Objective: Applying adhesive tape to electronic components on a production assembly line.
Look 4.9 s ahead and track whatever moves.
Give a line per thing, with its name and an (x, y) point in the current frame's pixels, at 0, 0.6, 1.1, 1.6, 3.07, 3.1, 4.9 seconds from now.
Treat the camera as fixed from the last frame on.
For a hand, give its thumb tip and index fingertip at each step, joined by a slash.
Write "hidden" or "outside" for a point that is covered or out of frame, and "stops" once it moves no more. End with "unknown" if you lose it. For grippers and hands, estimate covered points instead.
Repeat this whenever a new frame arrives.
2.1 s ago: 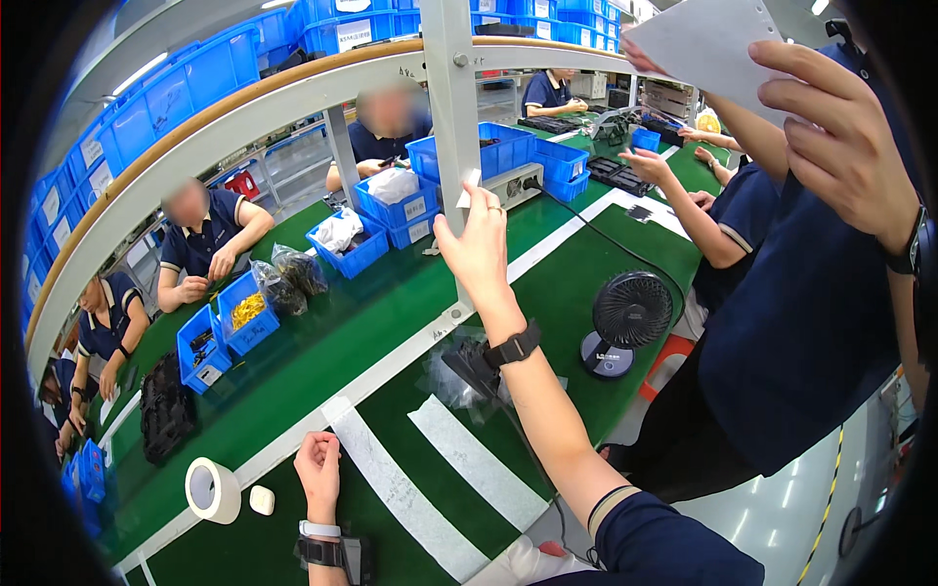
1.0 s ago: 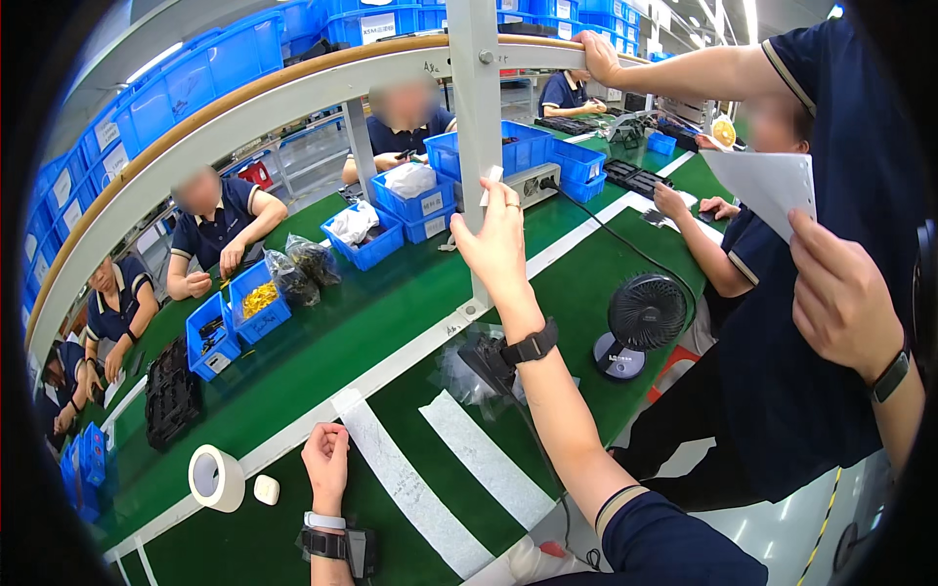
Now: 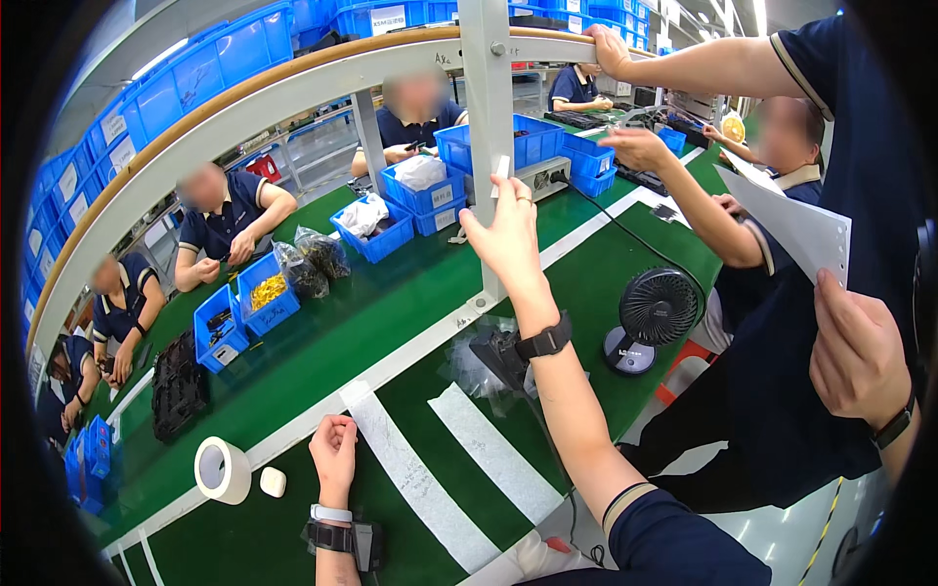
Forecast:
right hand: (470, 213)/(503, 176) (470, 214)/(502, 172) (478, 215)/(523, 172) stops

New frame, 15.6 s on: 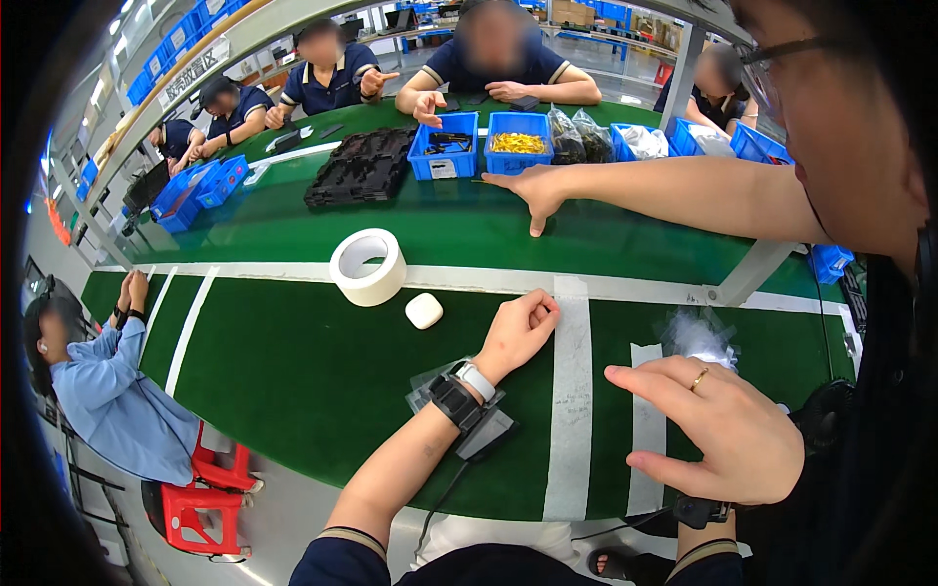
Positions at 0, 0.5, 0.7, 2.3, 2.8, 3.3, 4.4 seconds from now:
right hand: (641, 456)/(626, 375) (644, 459)/(626, 379) (643, 455)/(627, 374) (639, 466)/(617, 387) (639, 466)/(617, 387) (648, 468)/(649, 422) (645, 459)/(634, 412)

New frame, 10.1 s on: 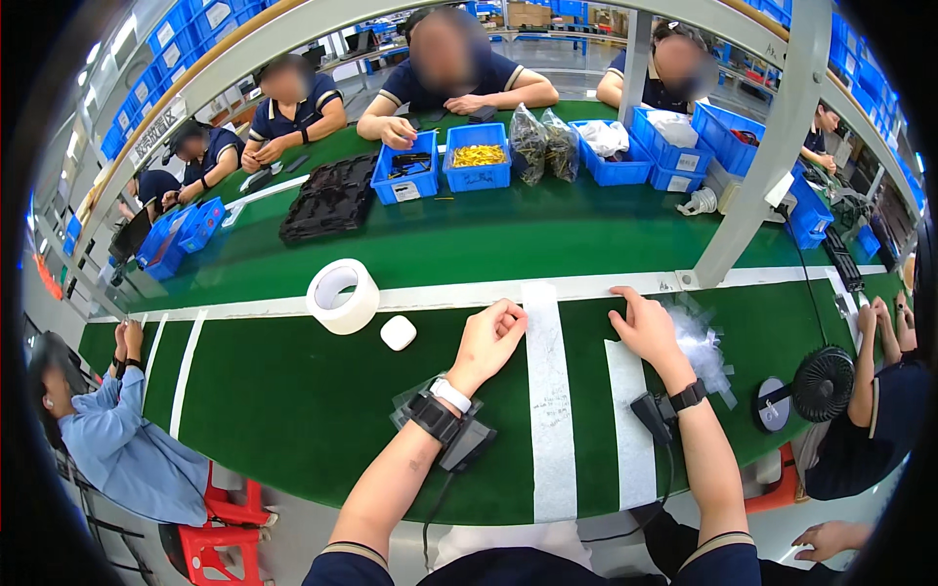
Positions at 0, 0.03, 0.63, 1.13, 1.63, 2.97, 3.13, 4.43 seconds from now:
blue bin of yellow parts: (478, 157) (478, 157) (478, 157) (478, 157) (478, 157) (478, 157) (478, 157) (491, 215)
left hand: (525, 322)/(521, 322) (524, 322)/(521, 321) (522, 323)/(520, 321) (520, 321)/(518, 320) (521, 317)/(519, 316) (515, 313)/(513, 313) (517, 315)/(515, 315) (481, 299)/(481, 305)
right hand: (614, 317)/(615, 295) (614, 316)/(615, 294) (617, 315)/(617, 296) (623, 309)/(625, 286) (592, 249)/(607, 206) (644, 346)/(676, 305) (637, 352)/(663, 312) (530, 241)/(528, 232)

